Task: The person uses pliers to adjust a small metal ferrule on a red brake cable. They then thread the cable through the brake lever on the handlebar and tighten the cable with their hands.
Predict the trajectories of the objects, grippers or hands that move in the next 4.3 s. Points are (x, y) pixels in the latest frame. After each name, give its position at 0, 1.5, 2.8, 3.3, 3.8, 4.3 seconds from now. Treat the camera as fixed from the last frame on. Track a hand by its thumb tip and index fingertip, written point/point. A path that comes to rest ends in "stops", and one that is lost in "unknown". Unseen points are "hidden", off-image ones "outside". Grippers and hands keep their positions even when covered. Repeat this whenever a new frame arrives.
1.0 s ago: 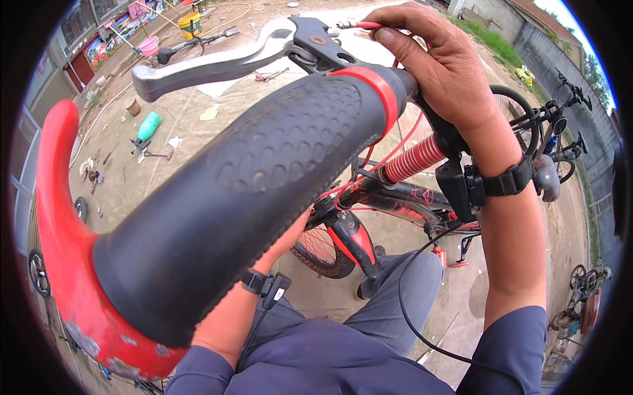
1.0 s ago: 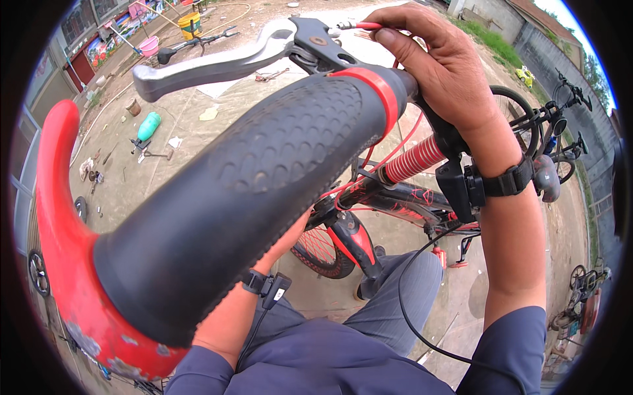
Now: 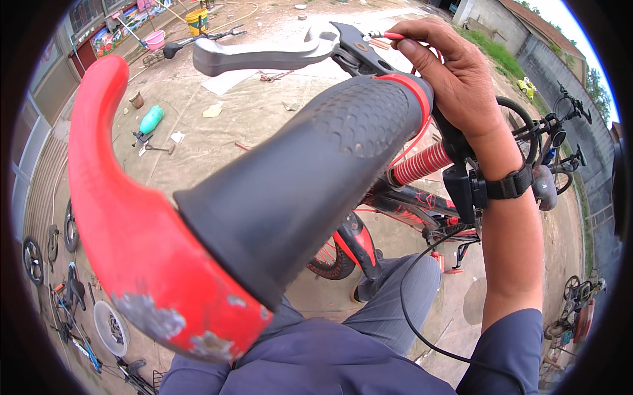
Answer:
red brake cable with metal ferrule: (393, 36) (362, 44) (350, 50) (343, 51) (343, 50) (364, 47)
right hand: (400, 47)/(390, 34) (375, 48)/(359, 36) (360, 53)/(347, 45) (353, 56)/(342, 48) (359, 52)/(342, 41) (377, 38)/(363, 25)

